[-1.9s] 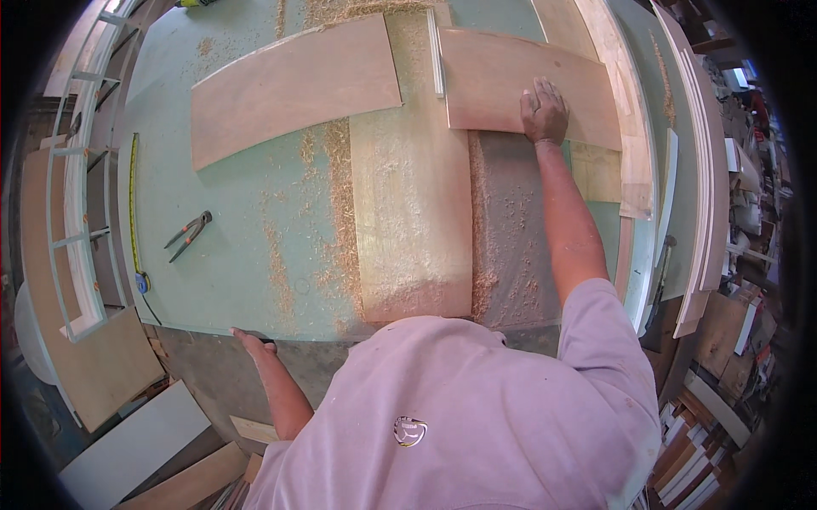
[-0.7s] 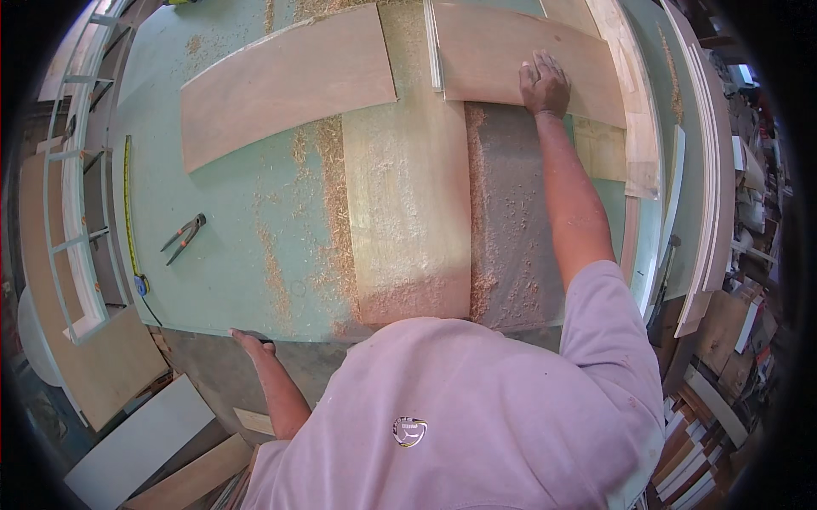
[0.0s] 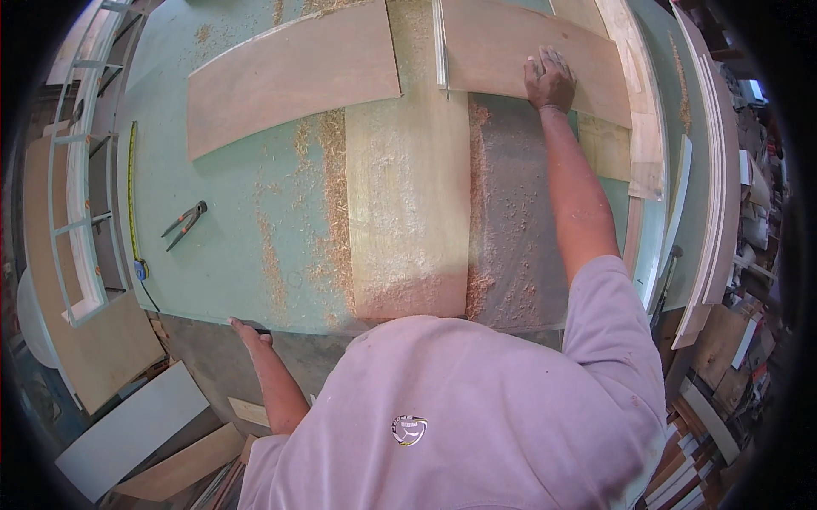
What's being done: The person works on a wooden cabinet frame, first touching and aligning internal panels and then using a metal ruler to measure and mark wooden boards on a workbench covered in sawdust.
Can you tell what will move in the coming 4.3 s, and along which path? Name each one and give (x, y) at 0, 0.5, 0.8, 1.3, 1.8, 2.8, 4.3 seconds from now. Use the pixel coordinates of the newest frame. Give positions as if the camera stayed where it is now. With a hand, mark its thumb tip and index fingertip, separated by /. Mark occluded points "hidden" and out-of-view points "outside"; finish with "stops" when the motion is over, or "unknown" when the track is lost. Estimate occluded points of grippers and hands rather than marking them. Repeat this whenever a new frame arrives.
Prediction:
rectangular plywood panel: (536, 56) (537, 40) (533, 24) (540, 15) (557, 10) outside (163, 267)
left hand: (227, 317)/(244, 311) (263, 359)/(289, 347) (290, 399)/(314, 383) (333, 387)/(351, 384) (344, 357)/(348, 362) (269, 309)/(276, 302) (186, 292)/(186, 315)
right hand: (531, 59)/(542, 46) (523, 40)/(535, 30) (516, 21)/(529, 12) (521, 57)/(524, 20) (532, 47)/(530, 18) unknown

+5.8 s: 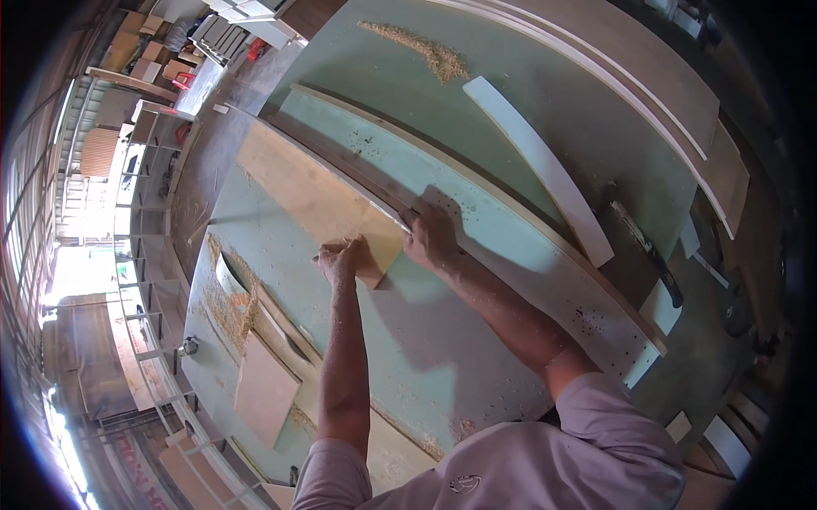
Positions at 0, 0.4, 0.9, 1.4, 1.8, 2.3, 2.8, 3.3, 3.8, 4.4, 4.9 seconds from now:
long pale wooden guide plank: (334, 172) (344, 180) (413, 234) (470, 282) (470, 281) (448, 247) (440, 266) (445, 253) (454, 242) (452, 233) (445, 230)
long yellowish plywood board: (319, 204) (329, 215) (391, 269) (443, 315) (431, 302) (431, 302) (431, 302) (431, 302) (431, 302) (445, 307) (406, 322)
left hand: (359, 239)/(340, 249) (374, 255)/(348, 262) (452, 319)/(412, 325) (497, 376)/(463, 371) (476, 358)/(444, 355) (515, 335)/(501, 328) (516, 336)/(504, 347) (530, 324)/(507, 337) (547, 334)/(521, 314) (472, 349)/(430, 332) (455, 361)/(421, 347)
right hand: (407, 232)/(408, 220) (430, 251)/(427, 238) (523, 326)/(520, 307) (581, 380)/(582, 367) (595, 392)/(595, 368) (492, 273)/(502, 257) (489, 275)/(482, 264) (494, 264)/(498, 257) (522, 345)/(535, 310) (536, 338)/(551, 305) (555, 326)/(571, 289)

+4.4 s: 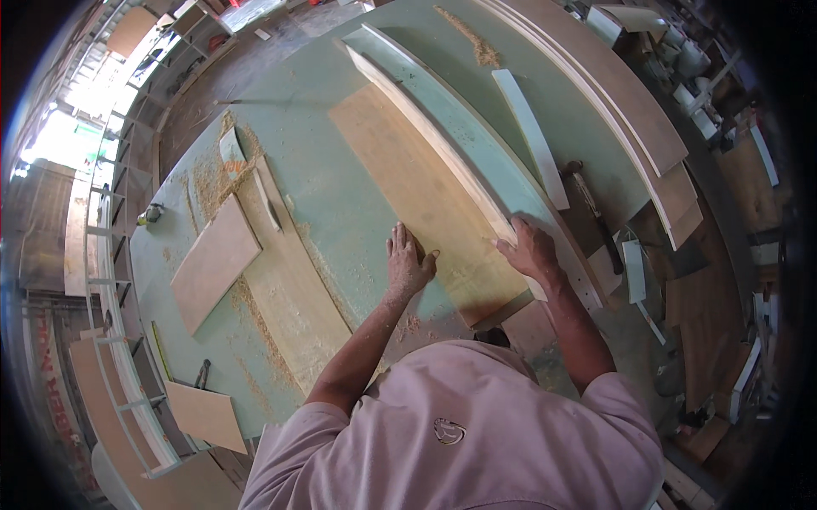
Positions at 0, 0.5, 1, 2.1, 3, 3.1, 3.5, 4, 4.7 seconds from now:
rectangular plywood panel with pale edge: (214, 261) (214, 261) (214, 261) (209, 270) (349, 297) (364, 288) (387, 273) (395, 262) (398, 260)
long yellowish plywood board: (428, 201) (404, 181) stops
left hand: (435, 254)/(403, 228) (420, 252)/(393, 234) (235, 329)/(233, 333) (182, 310)/(186, 324) (279, 349)/(297, 362) (292, 346)/(305, 360) (309, 328)/(312, 345) (314, 315)/(312, 329) (316, 313)/(312, 322)
right hand: (497, 244)/(513, 225) (517, 226)/(534, 207) (299, 311)/(298, 299) (246, 247)/(262, 234) (467, 273)/(473, 264) (478, 267)/(484, 261) (476, 266)/(477, 267) (472, 270)/(471, 279) (473, 268)/(469, 274)

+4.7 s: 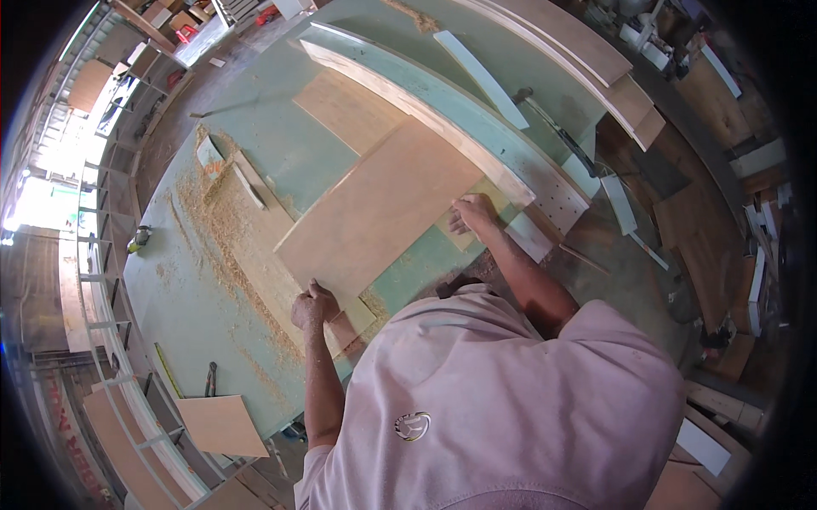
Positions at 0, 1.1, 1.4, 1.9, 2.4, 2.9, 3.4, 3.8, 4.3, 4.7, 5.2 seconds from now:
rectangular plywood panel with pale edge: (382, 210) (363, 220) (344, 228) (341, 229) (356, 231) (379, 213) (378, 206) (378, 204) (371, 203) (360, 211) (361, 220)
left hand: (313, 282)/(311, 296) (273, 284)/(276, 302) (257, 291)/(261, 308) (253, 288)/(256, 308) (273, 300)/(277, 319) (307, 290)/(308, 309) (312, 283)/(305, 300) (316, 279)/(304, 297) (316, 275)/(302, 293) (325, 282)/(316, 293) (296, 349)/(298, 357)
right hand: (454, 201)/(453, 209) (469, 178)/(463, 179) (449, 201)/(459, 204) (449, 213)/(458, 213) (445, 270)/(463, 265) (424, 238)/(429, 231) (401, 224)/(398, 205) (396, 220)/(395, 199) (378, 210)/(376, 190) (360, 223)/(364, 200) (370, 217)/(373, 196)

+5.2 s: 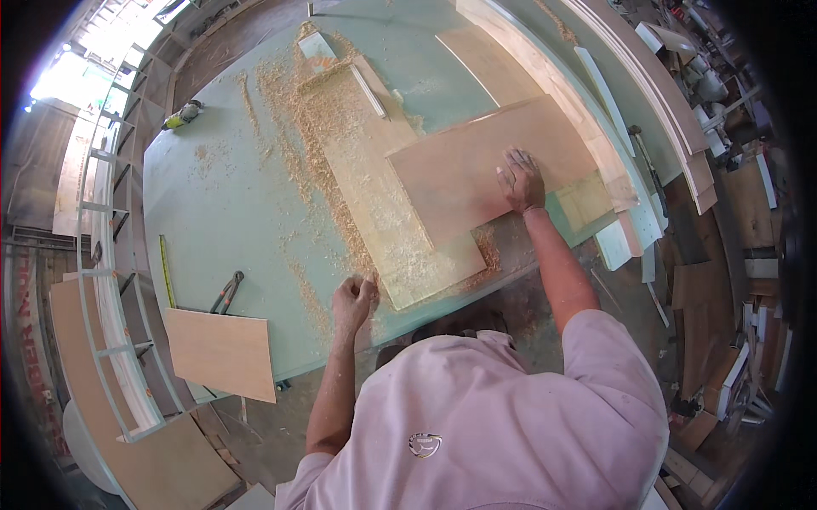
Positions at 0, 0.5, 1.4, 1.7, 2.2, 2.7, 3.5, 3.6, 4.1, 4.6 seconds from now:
rectangular plywood panel with pale edge: (492, 168) (487, 163) (490, 154) (482, 143) (476, 141) (474, 137) (471, 131) (472, 131) (468, 125) (463, 118)
left hand: (370, 279)/(364, 290) (377, 279)/(376, 295) (425, 225)/(415, 236) (420, 220)/(412, 227) (416, 218)/(410, 219) (417, 214)/(408, 214) (412, 210)/(403, 208) (412, 209)/(404, 207) (408, 202)/(399, 201) (402, 191)/(394, 191)
right hand: (502, 169)/(508, 152) (497, 166)/(505, 148) (509, 154)/(518, 140) (503, 146)/(511, 132) (501, 140)/(509, 125) unknown

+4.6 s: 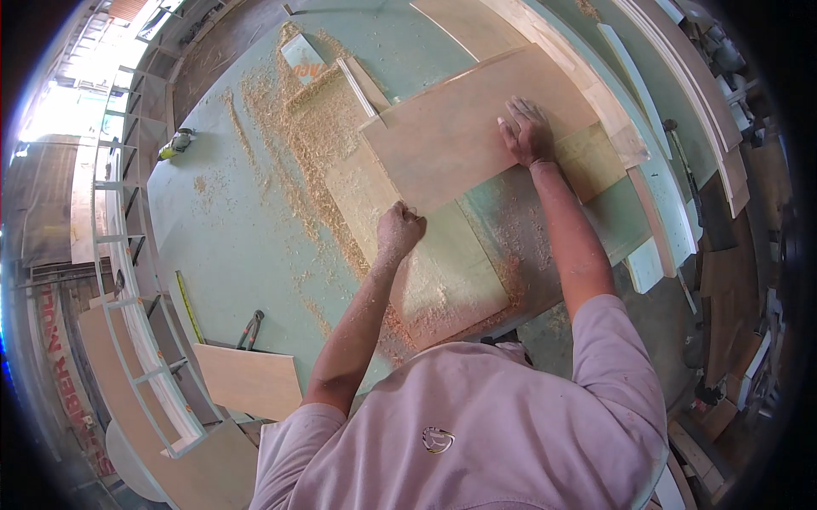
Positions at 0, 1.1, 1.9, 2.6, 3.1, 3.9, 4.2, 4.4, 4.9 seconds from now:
rectangular plywood panel with pale edge: (479, 126) (463, 109) (453, 95) (444, 89) (440, 85) (436, 79) stops
left hand: (417, 217)/(408, 216) (405, 196)/(396, 196) (397, 181)/(388, 181) (391, 171)/(381, 171) (387, 164)/(377, 165) (384, 158)/(372, 160) (383, 155)/(370, 158) stops

